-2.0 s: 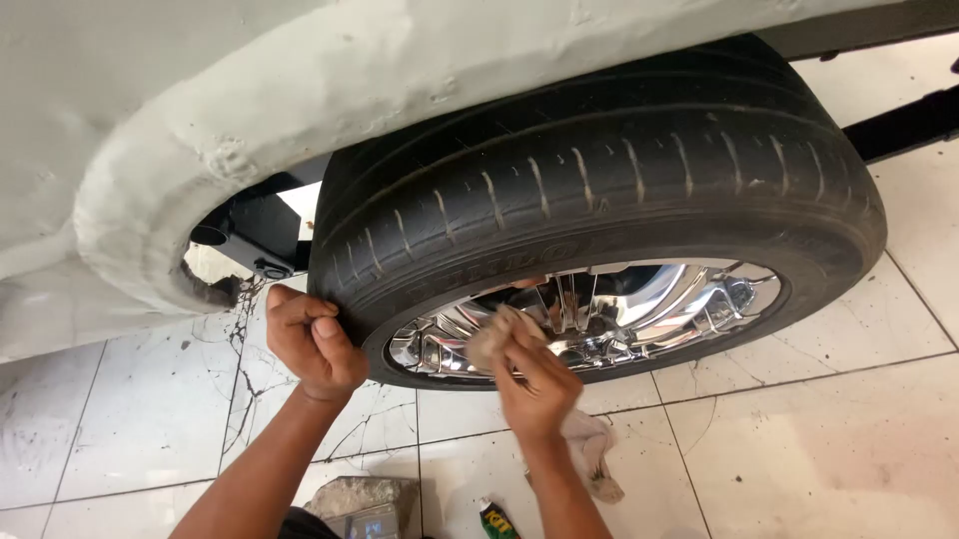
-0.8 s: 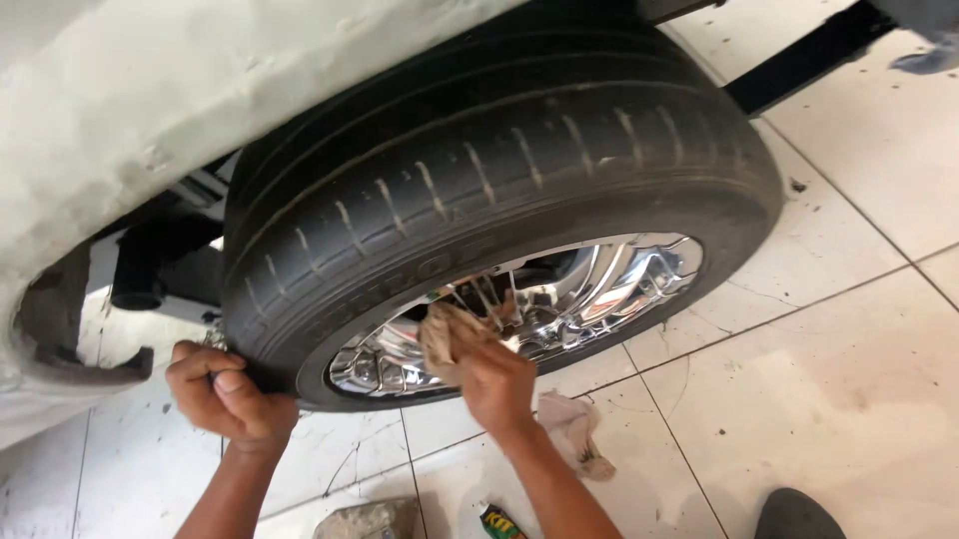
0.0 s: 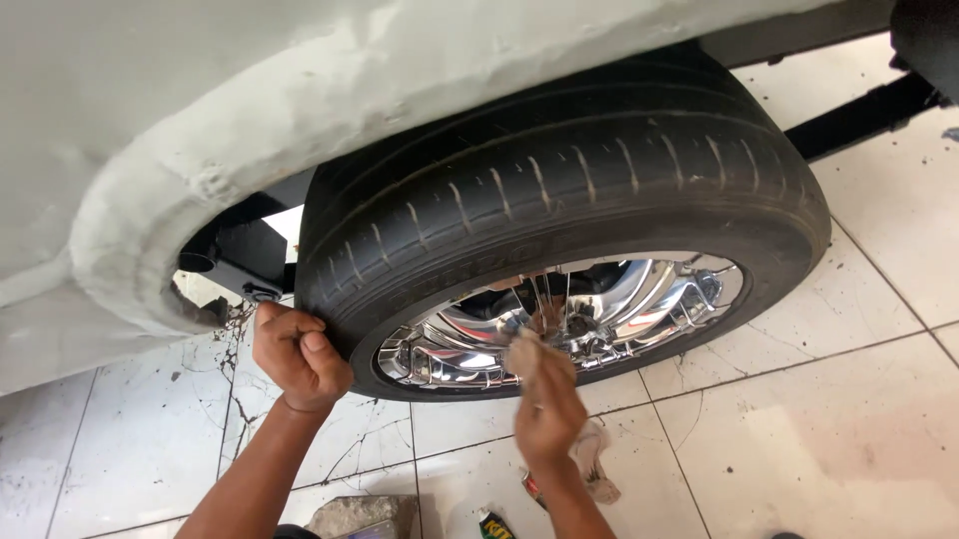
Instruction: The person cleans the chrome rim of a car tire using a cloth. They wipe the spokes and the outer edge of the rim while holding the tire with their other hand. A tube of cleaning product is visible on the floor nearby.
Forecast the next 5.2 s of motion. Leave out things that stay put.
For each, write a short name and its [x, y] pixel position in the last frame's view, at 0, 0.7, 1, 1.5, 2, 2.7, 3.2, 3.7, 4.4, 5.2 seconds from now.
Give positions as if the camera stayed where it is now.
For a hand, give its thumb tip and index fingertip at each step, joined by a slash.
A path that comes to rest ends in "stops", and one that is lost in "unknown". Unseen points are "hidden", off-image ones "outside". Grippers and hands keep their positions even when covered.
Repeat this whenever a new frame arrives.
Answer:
beige polishing cloth: [527, 356] [495, 336] [457, 337] [453, 335] [474, 332] [431, 329] [439, 336] [425, 338] [428, 324] hidden
left hand: [317, 327]/[312, 321] [311, 326]/[308, 321] [316, 326]/[313, 323] [310, 321]/[310, 317] [300, 323]/[304, 319] [294, 318]/[299, 315] [299, 320]/[301, 317] [298, 320]/[301, 318] [293, 319]/[295, 315] [290, 317]/[294, 314]
right hand: [523, 363]/[527, 343] [494, 351]/[494, 328] [451, 336]/[448, 305] [458, 329]/[448, 310] [466, 335]/[458, 310] [444, 311]/[450, 319] [442, 334]/[446, 314] [437, 319]/[434, 298] [434, 291]/[448, 308] [435, 301]/[448, 319]

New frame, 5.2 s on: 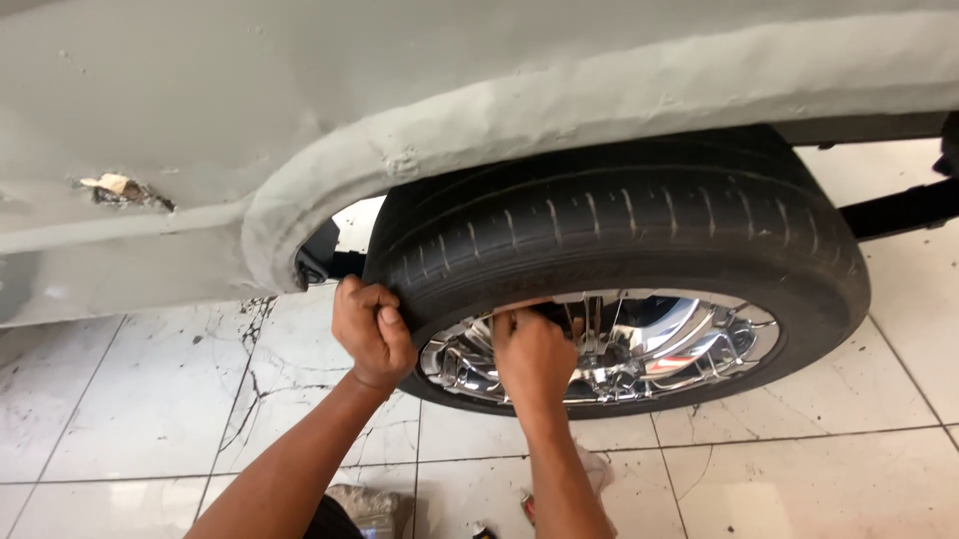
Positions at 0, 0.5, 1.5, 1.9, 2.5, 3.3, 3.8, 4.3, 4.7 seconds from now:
beige polishing cloth: hidden hidden [528, 356] [538, 360] [529, 362] [516, 355] [539, 356] [543, 361] [511, 334]
left hand: [389, 300]/[389, 298] [389, 309]/[387, 305] [393, 311]/[391, 308] [394, 313]/[391, 307] [400, 316]/[396, 310] [396, 309]/[395, 306] [392, 310]/[392, 307] [394, 311]/[394, 308] [393, 304]/[392, 303]
right hand: [501, 312]/[507, 331] [501, 308]/[509, 325] [518, 361]/[525, 344] [539, 367]/[534, 357] [525, 365]/[530, 332] [518, 357]/[517, 335] [538, 367]/[542, 349] [542, 373]/[543, 359] [483, 333]/[485, 315]

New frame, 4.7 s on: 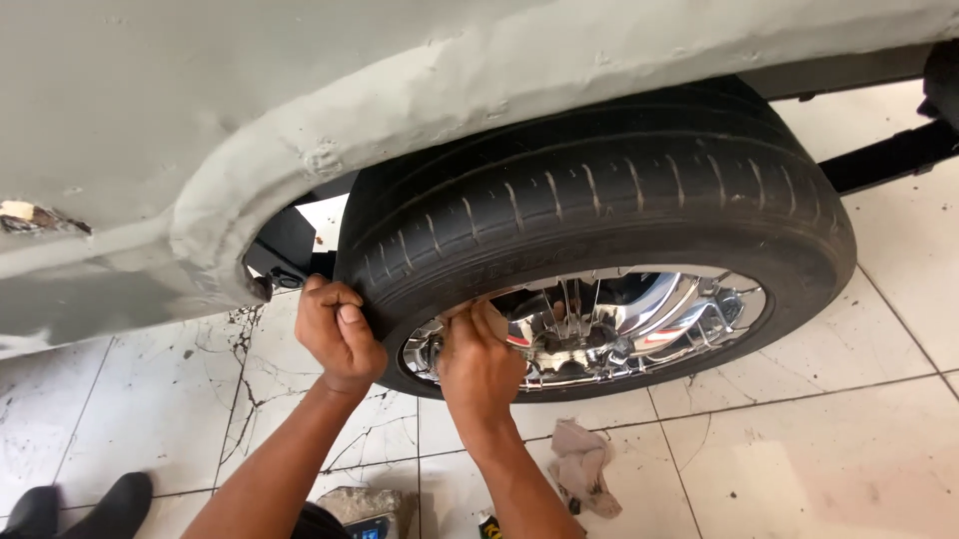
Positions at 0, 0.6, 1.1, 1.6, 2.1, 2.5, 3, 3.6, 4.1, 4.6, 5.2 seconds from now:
beige polishing cloth: [485, 320] [503, 319] [520, 322] [487, 321] [556, 351] [524, 327] [533, 316] [523, 338] [531, 345] [543, 335] [521, 345]
right hand: [457, 322]/[457, 304] [506, 334]/[503, 311] [512, 341]/[518, 322] [486, 327]/[486, 302] [563, 357]/[565, 336] [520, 319]/[520, 317] [538, 318]/[538, 324] [528, 320]/[531, 323] [539, 325]/[529, 340] [553, 329]/[556, 344] [528, 330]/[515, 347]

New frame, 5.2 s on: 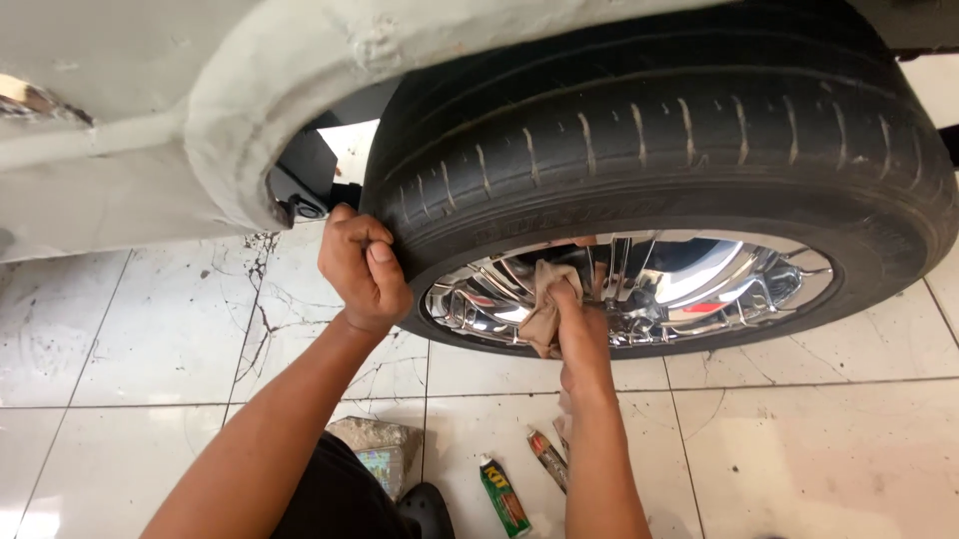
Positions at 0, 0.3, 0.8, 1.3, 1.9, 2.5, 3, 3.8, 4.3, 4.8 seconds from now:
beige polishing cloth: [548, 304] [557, 291] [564, 305] [628, 286] [631, 270] [626, 278] [603, 272] [602, 295] [598, 272] [589, 277]
right hand: [559, 289]/[541, 306] [565, 281]/[564, 319] [569, 284]/[569, 279] [593, 272]/[650, 265] [624, 263]/[622, 254] [621, 277]/[639, 242] [572, 278]/[603, 262] [589, 300]/[605, 277] [586, 278]/[591, 265] [574, 274]/[577, 275]

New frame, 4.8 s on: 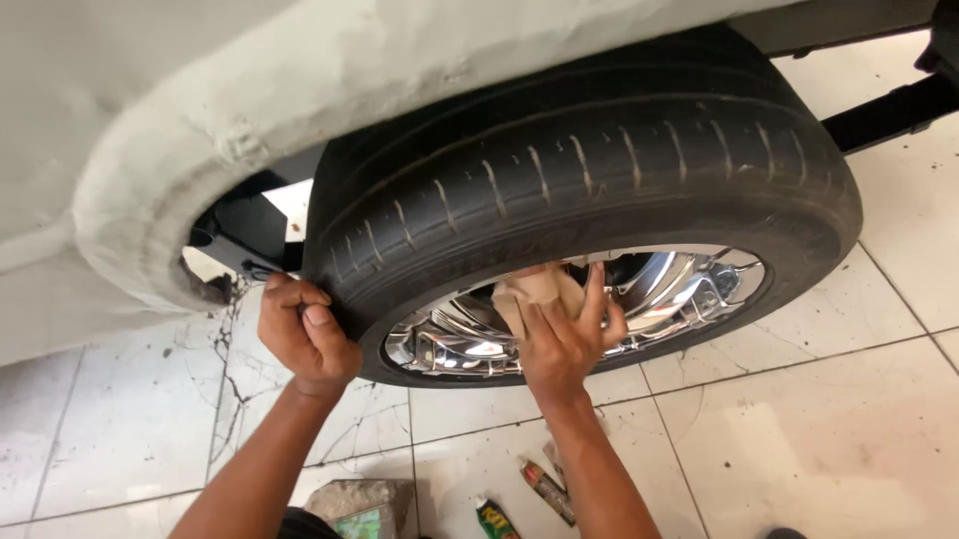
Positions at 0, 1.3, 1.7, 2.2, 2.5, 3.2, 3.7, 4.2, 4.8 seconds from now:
beige polishing cloth: [536, 296] [544, 301] [549, 295] [574, 279] [580, 270] [636, 332] [584, 311] [537, 289] [537, 287]
right hand: [522, 295]/[525, 296] [530, 339]/[539, 295] [530, 322]/[549, 286] [562, 287]/[577, 252] [569, 265]/[577, 250] [622, 348]/[634, 322] [582, 310]/[599, 289] [571, 258]/[583, 251] [573, 258]/[578, 244]

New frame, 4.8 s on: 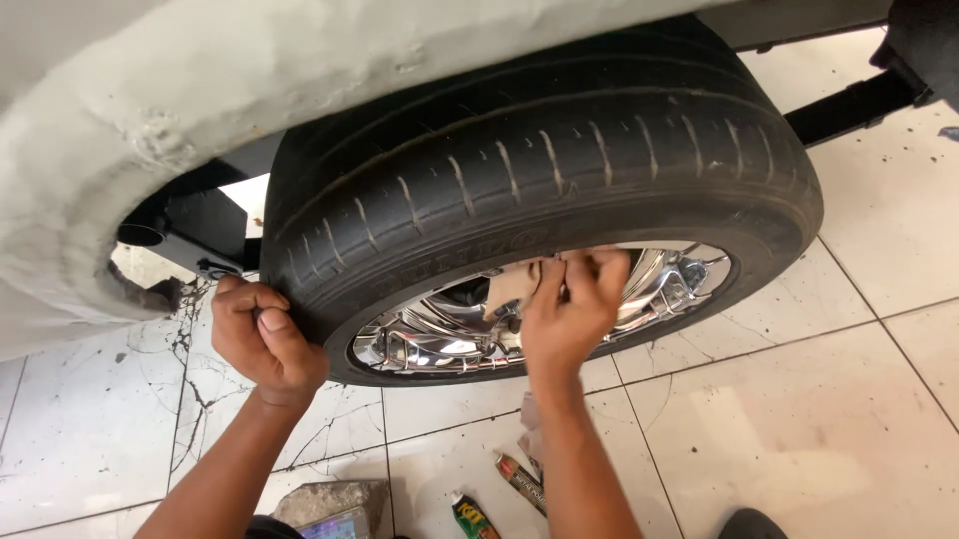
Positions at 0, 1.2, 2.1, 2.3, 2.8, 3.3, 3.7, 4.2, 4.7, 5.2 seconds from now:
beige polishing cloth: [517, 287] [596, 301] [644, 266] [604, 297] [600, 308] [647, 341] [628, 294] [621, 271] stops
left hand: [272, 308]/[273, 302] [261, 311]/[257, 306] [264, 320]/[262, 309] [262, 317]/[262, 307] [263, 317]/[260, 308] [261, 315]/[254, 308] [261, 312]/[252, 307] stops
right hand: [555, 258]/[559, 243] [575, 321]/[587, 310] [610, 259]/[653, 262] [576, 299]/[624, 298] [573, 310]/[613, 292] [631, 329]/[634, 320] [615, 313]/[620, 311] [599, 277]/[610, 258] [590, 274]/[614, 261] [596, 279]/[608, 246]

